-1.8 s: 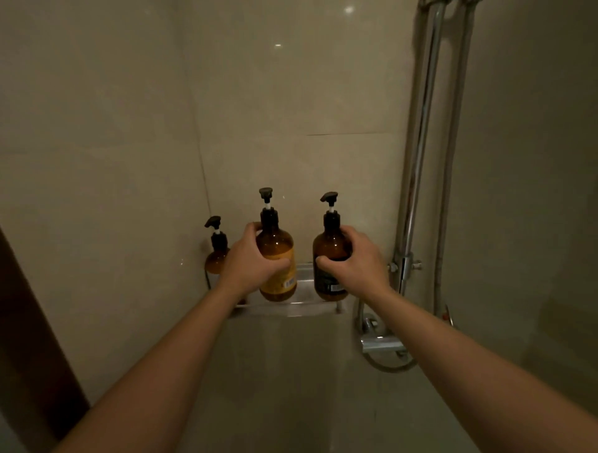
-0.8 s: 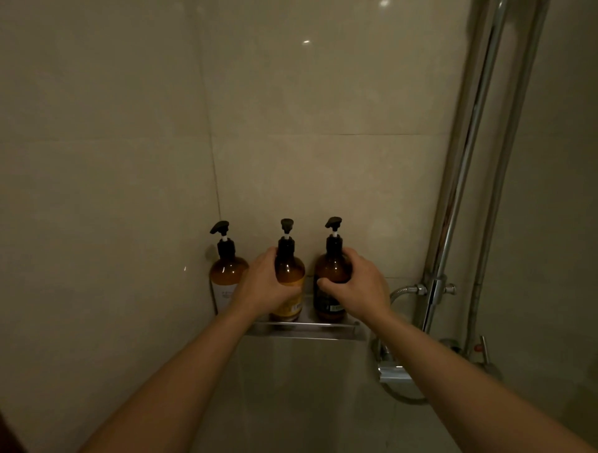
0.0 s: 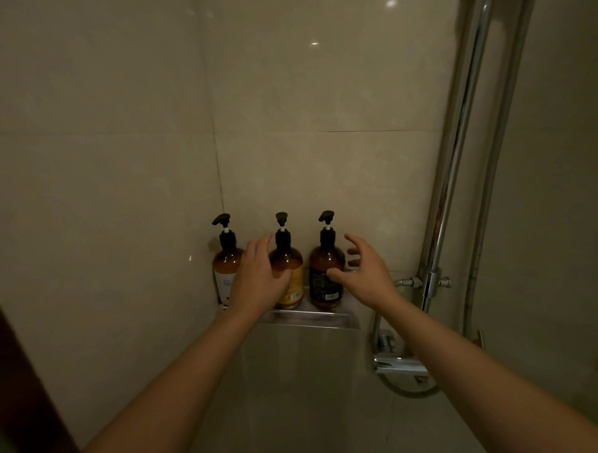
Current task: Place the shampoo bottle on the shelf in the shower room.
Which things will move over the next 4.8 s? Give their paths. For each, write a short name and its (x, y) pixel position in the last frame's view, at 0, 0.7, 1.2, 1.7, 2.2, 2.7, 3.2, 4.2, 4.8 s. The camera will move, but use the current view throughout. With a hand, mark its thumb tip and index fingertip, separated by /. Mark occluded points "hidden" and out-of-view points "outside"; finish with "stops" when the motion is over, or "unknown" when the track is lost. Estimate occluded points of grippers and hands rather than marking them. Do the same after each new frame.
left hand: (291, 270)/(270, 233) (326, 270)/(322, 241) (328, 252)/(313, 229) (328, 229)/(329, 204) (317, 230)/(327, 202) (314, 231)/(328, 201) (314, 230)/(330, 202) (317, 221)/(329, 202) (314, 245)/(331, 205)
right hand: (326, 270)/(345, 233) (338, 276)/(345, 239) (325, 274)/(339, 235) (324, 272)/(338, 234) (327, 274)/(339, 234) (312, 272)/(330, 230) (312, 271)/(329, 234) (317, 269)/(329, 239) (318, 270)/(334, 230)

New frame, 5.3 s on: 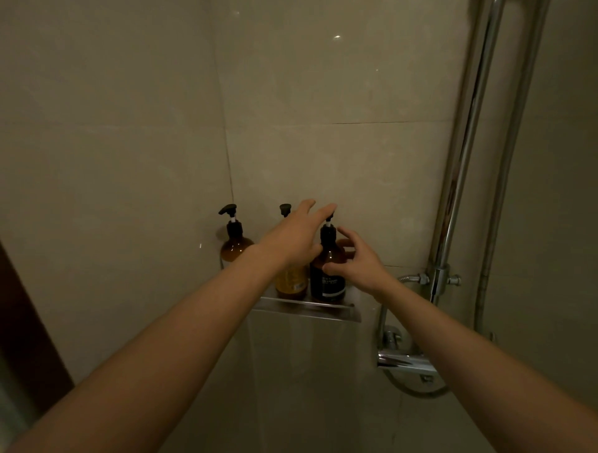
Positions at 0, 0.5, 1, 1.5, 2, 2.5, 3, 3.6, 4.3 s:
amber pump bottle with yellow label: (291, 265) (291, 265) (291, 265) (291, 265) (291, 265) (288, 259) (280, 260) (274, 258) (274, 259)
left hand: (318, 245)/(333, 200) (316, 245)/(334, 199) (315, 243)/(333, 199) (304, 224)/(313, 187) (283, 229)/(291, 199) (277, 227)/(290, 200) (269, 219)/(280, 201) (256, 227)/(278, 206) (251, 241)/(272, 199)
right hand: (322, 267)/(337, 228) (327, 261)/(341, 230) (323, 260)/(341, 232) (326, 226)/(343, 195) (290, 214)/(296, 179) (271, 252)/(303, 207) (271, 255)/(294, 209) (266, 260)/(274, 218) (261, 261)/(274, 223)

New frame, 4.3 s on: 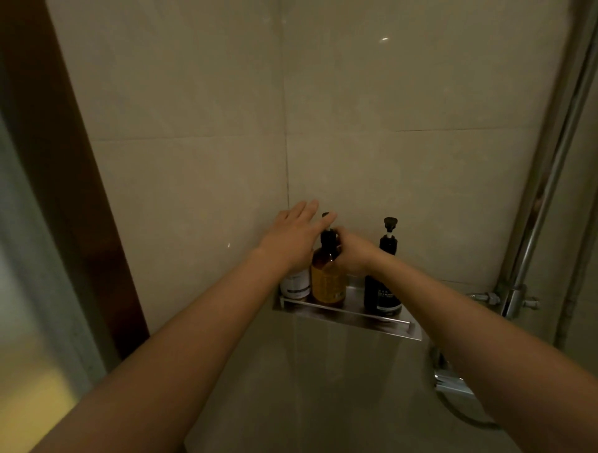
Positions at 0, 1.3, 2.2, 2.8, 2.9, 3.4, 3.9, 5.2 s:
left hand: (309, 248)/(333, 206) (310, 244)/(332, 207) (309, 239)/(332, 208) (311, 236)/(332, 208) (311, 237)/(332, 207) (313, 237)/(333, 209) (312, 238)/(334, 210) (381, 297)/(394, 256)
right hand: (317, 268)/(329, 229) (317, 267)/(336, 215) (319, 269)/(350, 232) (317, 266)/(348, 236) (318, 265)/(343, 235) (314, 264)/(337, 230) (313, 263)/(336, 233) (391, 293)/(414, 254)

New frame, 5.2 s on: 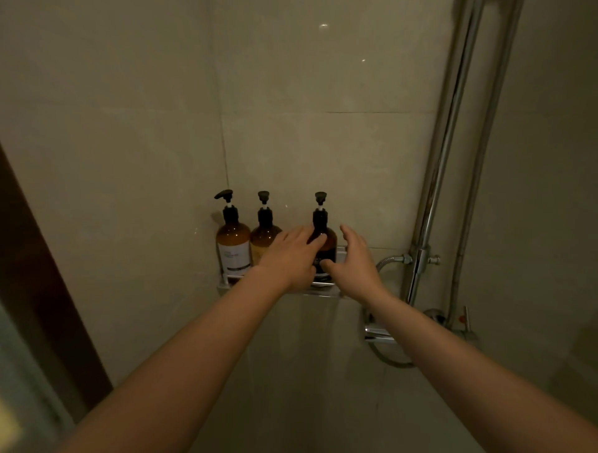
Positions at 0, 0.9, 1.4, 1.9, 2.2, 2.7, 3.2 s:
amber pump bottle with black label: (321, 243) (305, 243) stops
left hand: (314, 264)/(324, 227) (295, 266)/(305, 229) (278, 262)/(284, 238) (282, 265)/(284, 244) (262, 253)/(258, 235) (271, 241)/(268, 238) (270, 243)/(267, 238)
right hand: (322, 260)/(342, 224) (299, 259)/(306, 227) (305, 258)/(317, 227) (305, 259)/(313, 229) (303, 258)/(316, 227) stops

